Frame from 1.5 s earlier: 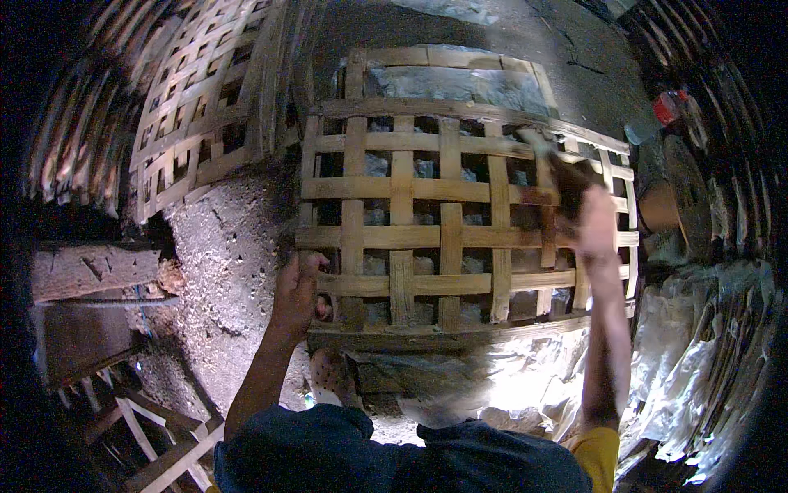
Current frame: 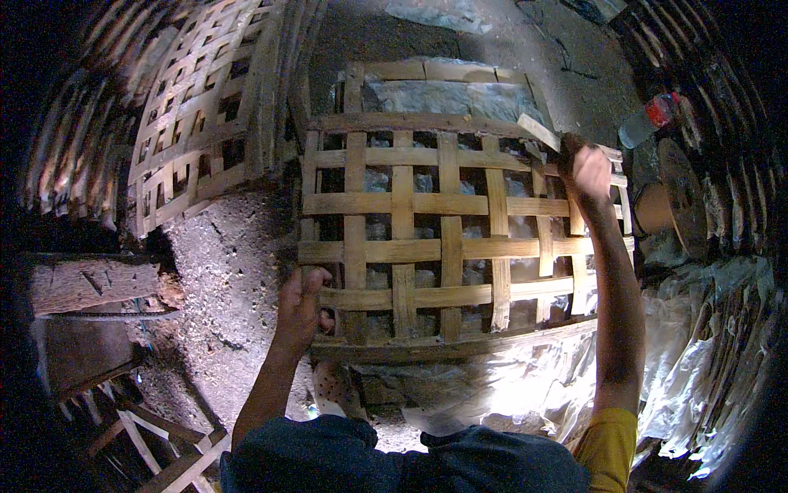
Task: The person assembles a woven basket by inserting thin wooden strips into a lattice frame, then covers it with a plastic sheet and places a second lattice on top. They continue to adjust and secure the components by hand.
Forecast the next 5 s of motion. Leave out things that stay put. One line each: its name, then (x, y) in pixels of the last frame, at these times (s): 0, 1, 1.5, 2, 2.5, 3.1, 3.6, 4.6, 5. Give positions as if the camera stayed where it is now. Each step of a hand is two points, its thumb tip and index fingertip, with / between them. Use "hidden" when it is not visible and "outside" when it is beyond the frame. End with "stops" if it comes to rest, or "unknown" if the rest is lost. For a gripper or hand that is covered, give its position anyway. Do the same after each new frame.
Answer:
woven bamboo lattice panel: (465, 234) (455, 236) (465, 234) (465, 231) (467, 230) (460, 228) (456, 224) (470, 237) (475, 219)
short flat wooden strip: (540, 133) (590, 116) (509, 117) (514, 116) (676, 177) (495, 110) (512, 112) (658, 195) (655, 225)
left hand: (314, 270)/(323, 278) (306, 276)/(316, 284) (317, 272)/(328, 281) (319, 275)/(329, 282) (318, 272)/(328, 280) (318, 274)/(327, 281) (322, 277)/(331, 287) (311, 274)/(319, 281) (272, 259)/(293, 269)
right hand: (569, 151)/(584, 144) (599, 165)/(612, 164) (539, 144)/(540, 145) (534, 153)/(543, 149) (650, 186)/(658, 181) (489, 130)/(510, 122) (527, 150)/(542, 147) (636, 217)/(650, 205) (634, 236)/(631, 236)

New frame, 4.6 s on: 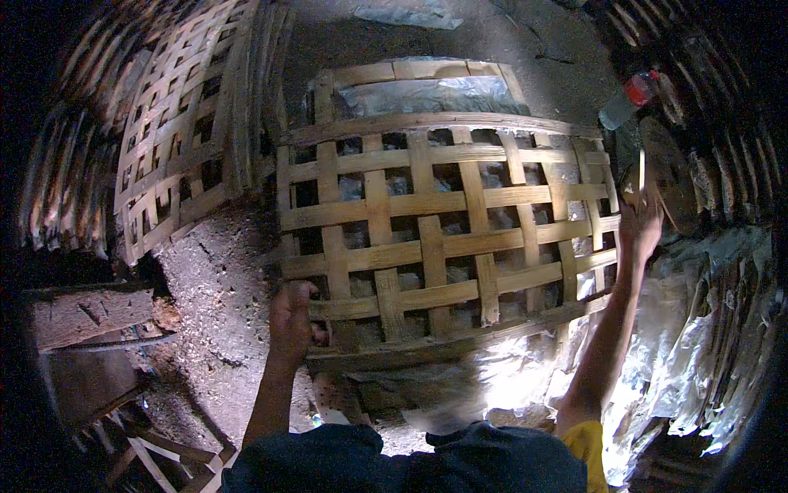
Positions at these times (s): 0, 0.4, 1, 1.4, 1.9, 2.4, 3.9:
woven bamboo lattice panel: (451, 234) (453, 217) (641, 13) (648, 64) (659, 129) (644, 149) (638, 82)
short flat wooden strip: (642, 173) (641, 203) hidden (754, 257) (736, 322) (723, 311) (731, 280)
translucent plastic sheet: (448, 224) (448, 224) (448, 224) (448, 224) (429, 236) stops
left hand: (298, 286)/(307, 293) (257, 276)/(279, 283) (235, 61)/(248, 52) (468, 295)/(500, 267) (477, 283)/(511, 252) (417, 135)/(429, 107) (291, 49)/(305, 45)
right hand: (620, 197)/(634, 183) (620, 217)/(617, 217) unknown

